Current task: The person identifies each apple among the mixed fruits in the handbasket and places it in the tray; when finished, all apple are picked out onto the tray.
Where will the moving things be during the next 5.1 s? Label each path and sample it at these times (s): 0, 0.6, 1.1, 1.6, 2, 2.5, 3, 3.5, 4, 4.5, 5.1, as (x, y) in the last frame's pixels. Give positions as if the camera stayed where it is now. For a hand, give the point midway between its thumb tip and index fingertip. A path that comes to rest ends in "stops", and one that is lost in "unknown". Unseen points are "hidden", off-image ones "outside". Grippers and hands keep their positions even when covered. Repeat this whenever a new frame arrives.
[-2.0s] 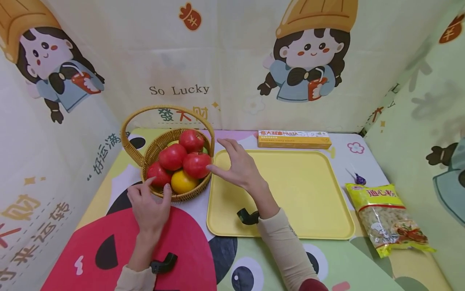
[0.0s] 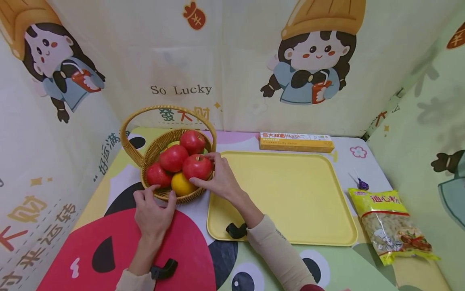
red apple: (198, 168) (196, 169) (201, 165) (212, 158) (229, 150) (233, 151) (229, 158) (228, 160) stops
right hand: (197, 167) (194, 169) (199, 166) (212, 159) (228, 149) (232, 150) (228, 159) (228, 161) (228, 158) (229, 150) (223, 148)

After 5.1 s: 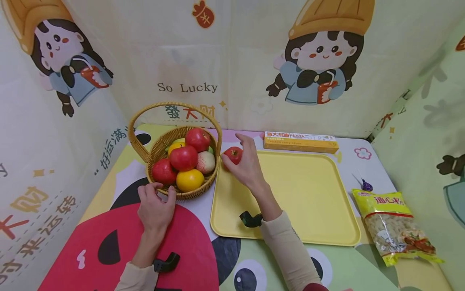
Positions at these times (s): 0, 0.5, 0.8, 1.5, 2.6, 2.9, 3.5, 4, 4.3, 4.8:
red apple: (184, 158) (184, 158) (184, 158) (184, 158) (182, 158) (183, 158) (189, 161) (197, 163) (205, 161) (218, 158)
right hand: (228, 146) (215, 149) (203, 151) (185, 153) (178, 156) (180, 157) (185, 161) (192, 163) (202, 162) (215, 158)

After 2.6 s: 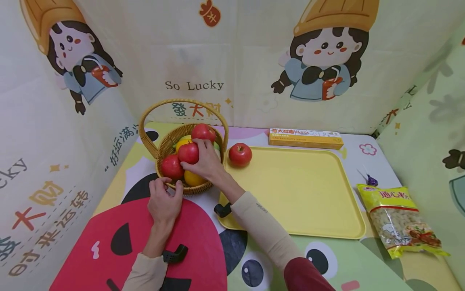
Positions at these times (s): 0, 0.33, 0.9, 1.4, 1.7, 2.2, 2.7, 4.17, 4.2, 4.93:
red apple: (190, 154) (191, 154) (197, 157) (205, 158) (213, 156) (226, 153) (243, 146) (266, 148) (266, 148) (266, 153)
right hand: (186, 152) (188, 152) (193, 157) (201, 158) (210, 157) (223, 153) (240, 146) (265, 149) (265, 149) (265, 154)

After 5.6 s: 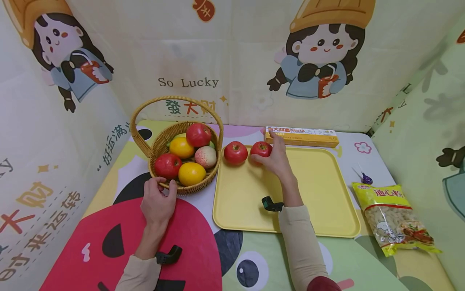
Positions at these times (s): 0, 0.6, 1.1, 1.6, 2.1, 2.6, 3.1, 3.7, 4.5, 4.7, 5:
red apple: (198, 135) (198, 135) (198, 135) (198, 135) (198, 135) (198, 135) (196, 134) (194, 133) (194, 133) (190, 137) (186, 143)
right hand: (261, 144) (254, 138) (240, 136) (218, 137) (198, 139) (191, 134) (190, 132) (189, 130) (189, 131) (184, 136) (182, 142)

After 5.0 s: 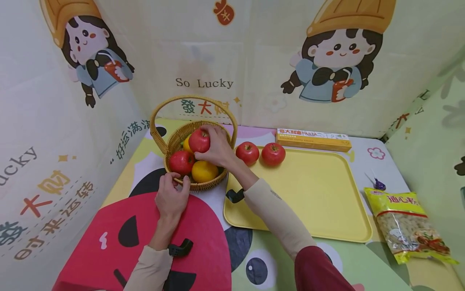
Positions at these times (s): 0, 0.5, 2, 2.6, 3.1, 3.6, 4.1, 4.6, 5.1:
red apple: (201, 141) (211, 150) (272, 144) (297, 141) (303, 147) (302, 152) (302, 154) stops
right hand: (197, 140) (208, 150) (270, 142) (296, 141) (303, 146) (303, 152) (302, 156) (302, 155) (306, 146)

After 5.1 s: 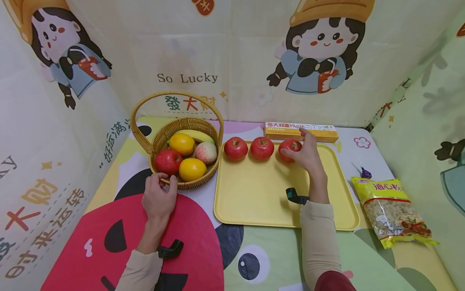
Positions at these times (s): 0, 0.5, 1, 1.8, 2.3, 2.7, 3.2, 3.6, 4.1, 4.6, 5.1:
right hand: (293, 139) (287, 134) (276, 134) (247, 133) (222, 133) (202, 138) (183, 144) (172, 149) (168, 157) (165, 162) (161, 163)

